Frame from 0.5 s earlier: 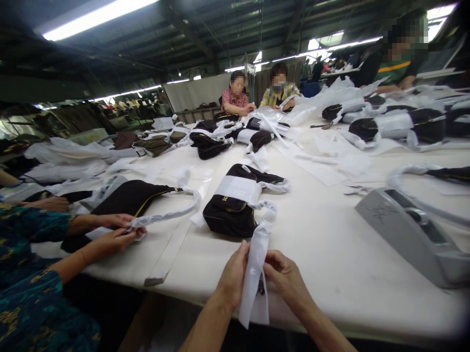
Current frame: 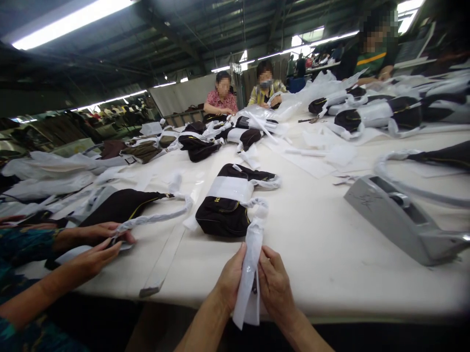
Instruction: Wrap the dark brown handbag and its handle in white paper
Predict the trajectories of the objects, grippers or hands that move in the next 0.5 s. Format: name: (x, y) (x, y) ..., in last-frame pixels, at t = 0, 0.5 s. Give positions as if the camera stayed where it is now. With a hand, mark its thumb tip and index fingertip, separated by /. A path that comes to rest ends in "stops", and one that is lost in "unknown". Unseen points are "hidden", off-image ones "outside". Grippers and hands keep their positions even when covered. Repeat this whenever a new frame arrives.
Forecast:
right hand: (260, 266)/(255, 249) (258, 275)/(251, 260)

